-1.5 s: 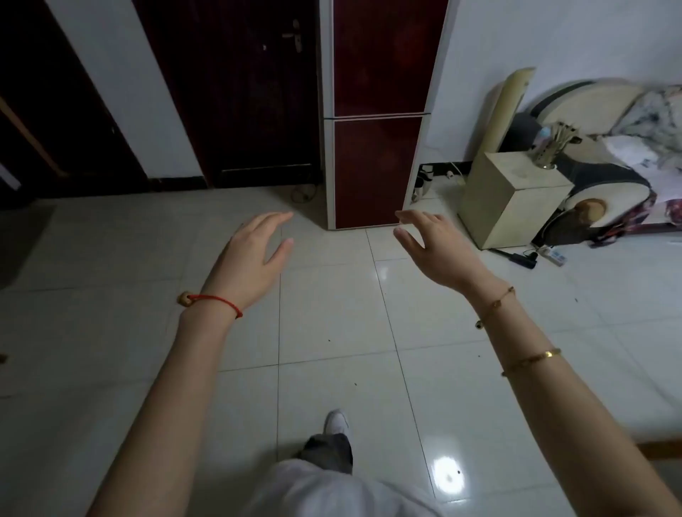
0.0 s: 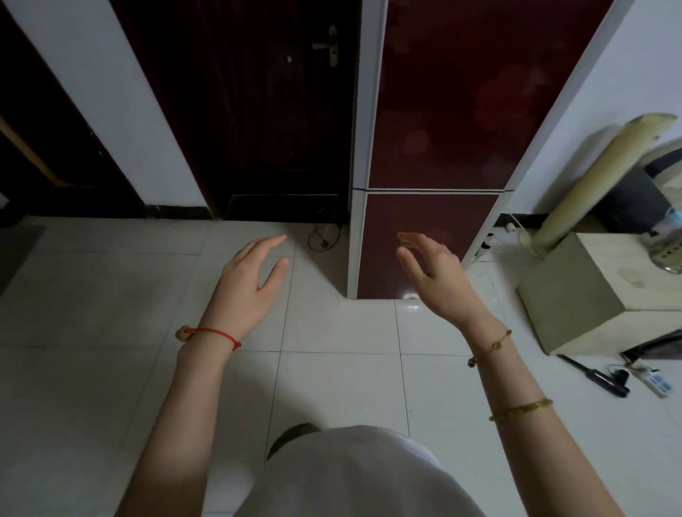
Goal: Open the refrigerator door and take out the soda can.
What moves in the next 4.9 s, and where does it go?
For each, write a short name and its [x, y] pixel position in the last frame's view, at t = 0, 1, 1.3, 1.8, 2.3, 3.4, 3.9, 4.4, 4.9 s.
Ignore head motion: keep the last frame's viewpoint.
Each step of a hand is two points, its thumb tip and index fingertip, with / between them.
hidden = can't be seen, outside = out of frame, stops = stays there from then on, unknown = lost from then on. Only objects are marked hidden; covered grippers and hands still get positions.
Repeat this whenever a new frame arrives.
dark red upper refrigerator door: [469, 91] [469, 91] [469, 91] [469, 91] [493, 57] [504, 101] [536, 114] [618, 129] [666, 127]
left hand: [285, 260]/[285, 234] [319, 88]/[323, 75] [340, 63]/[345, 50] [361, 25]/[361, 19] [361, 30]/[363, 23] [397, 54]/[404, 61] [445, 97]/[448, 73] [524, 135]/[535, 98] [611, 168]/[642, 120]
right hand: [400, 251]/[399, 238] [364, 115]/[368, 113] [363, 102]/[367, 100] [358, 82]/[374, 60] [358, 87]/[372, 64] [408, 119]/[442, 96] [459, 151]/[497, 122] [582, 191]/[633, 160] outside

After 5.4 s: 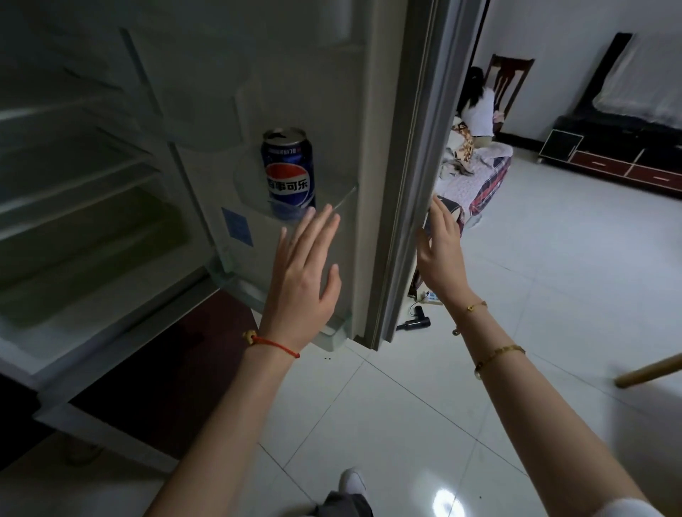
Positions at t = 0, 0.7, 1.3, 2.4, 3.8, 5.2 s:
dark red upper refrigerator door: [314, 149] [311, 129] [308, 125] [304, 98] [364, 121] [106, 197]
blue Pepsi can: [288, 174] [288, 174] [288, 174] [289, 157] [245, 227] outside
left hand: [333, 263]/[331, 214] [380, 210]/[377, 167] [401, 177]/[397, 140] [377, 113]/[345, 99] [414, 171]/[380, 140] [12, 508]/outside
right hand: [420, 227]/[425, 195] [437, 178]/[434, 154] [427, 150]/[424, 133] [424, 119]/[408, 129] [439, 191]/[431, 171] [111, 369]/[66, 329]

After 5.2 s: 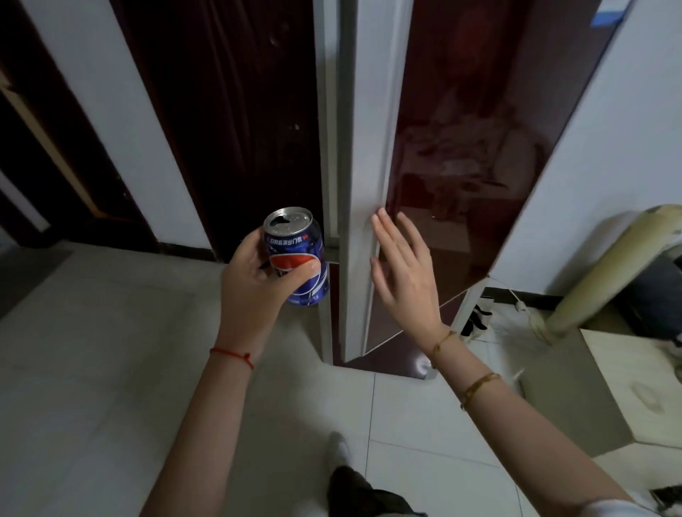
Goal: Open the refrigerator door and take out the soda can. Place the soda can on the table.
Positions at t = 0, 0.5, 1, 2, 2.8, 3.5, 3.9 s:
dark red upper refrigerator door: [464, 155] [420, 117] [402, 115] [402, 115] [402, 115] [402, 115] hidden
blue Pepsi can: [295, 257] [277, 195] [286, 171] [302, 177] [336, 288] outside hidden
left hand: [315, 269]/[289, 230] [290, 202]/[268, 172] [297, 175]/[279, 153] [306, 187]/[304, 161] [321, 293]/[354, 273] outside unknown
right hand: [379, 254]/[382, 216] [339, 198]/[337, 167] [335, 169]/[336, 139] [324, 208]/[315, 206] [339, 331]/[334, 316] outside unknown

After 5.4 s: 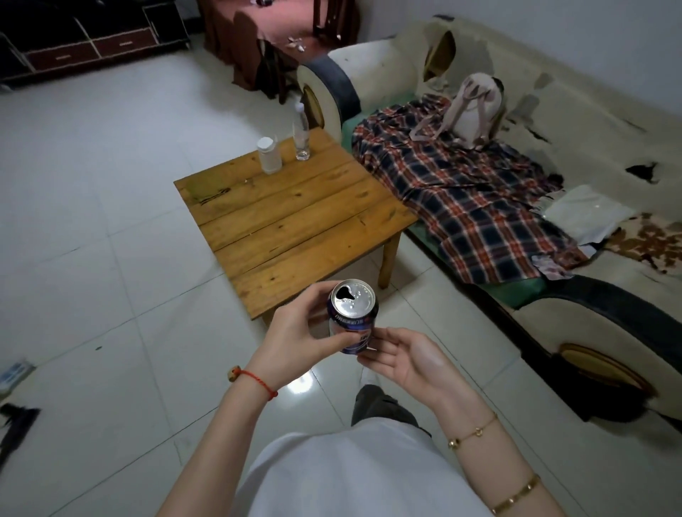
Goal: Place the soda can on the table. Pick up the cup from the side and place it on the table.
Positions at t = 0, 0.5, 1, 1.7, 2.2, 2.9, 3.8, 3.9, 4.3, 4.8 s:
blue Pepsi can: [352, 316] [379, 185] [359, 149] [335, 120] [331, 159] [332, 196] stops
left hand: [360, 337]/[349, 286] [387, 201]/[368, 168] [368, 163]/[350, 138] [342, 130]/[325, 115] [339, 167]/[322, 160] [340, 196]/[324, 192] [339, 198]/[320, 191] [339, 197]/[321, 190] [327, 191]/[310, 188] [299, 229]/[280, 229]
right hand: [380, 336]/[359, 336] [395, 213]/[382, 216] [376, 177]/[365, 179] [351, 141]/[343, 150] [341, 171]/[337, 176] [341, 202]/[334, 202] [353, 192]/[348, 183] [355, 186]/[349, 177] [351, 169]/[341, 161] [318, 180]/[299, 175]

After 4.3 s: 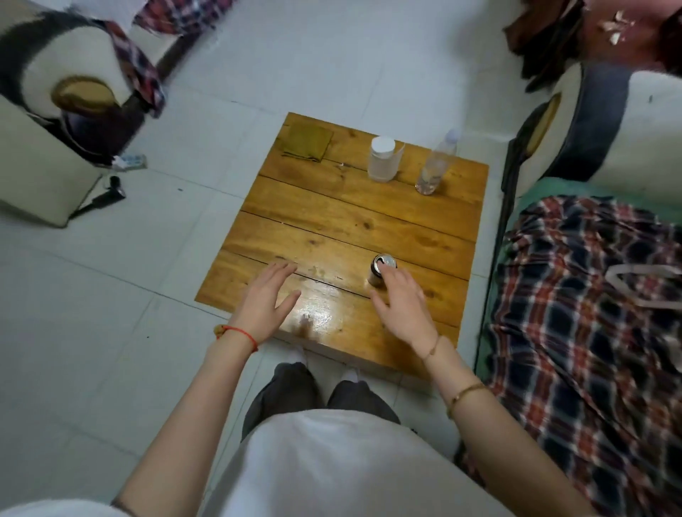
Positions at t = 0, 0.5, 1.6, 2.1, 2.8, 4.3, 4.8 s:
left hand: [298, 291]/[294, 265] [114, 343]/[112, 316] outside outside outside outside outside
right hand: [370, 288]/[380, 262] [249, 289]/[254, 255] outside outside outside outside outside

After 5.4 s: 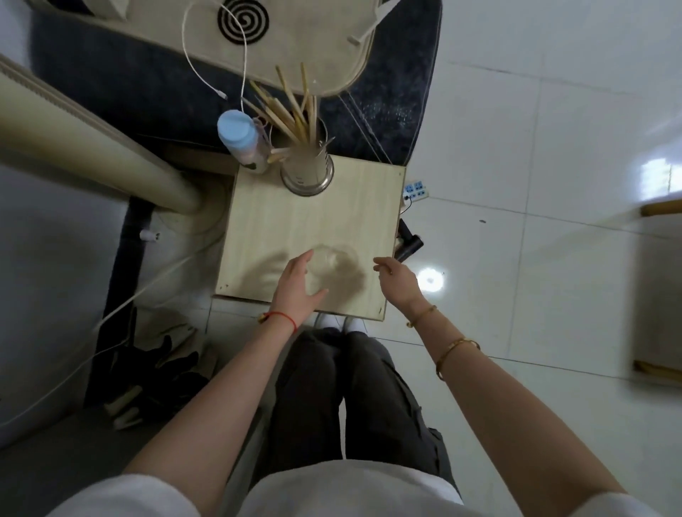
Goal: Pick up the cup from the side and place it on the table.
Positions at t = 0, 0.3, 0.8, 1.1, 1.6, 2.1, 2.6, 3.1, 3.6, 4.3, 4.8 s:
clear plastic cup: [331, 264] [339, 263] [343, 259] [351, 251] [387, 283] [611, 393] outside outside outside outside outside
left hand: [326, 291]/[311, 253] [341, 286]/[327, 248] [352, 280]/[336, 247] [362, 280]/[342, 237] [398, 334]/[385, 265] [642, 473]/[657, 388] outside outside outside outside outside
right hand: [385, 271]/[376, 263] [370, 264]/[361, 260] [365, 263]/[357, 271] [385, 266]/[369, 269] [432, 317]/[404, 313] [642, 452]/[597, 426] outside outside outside outside outside

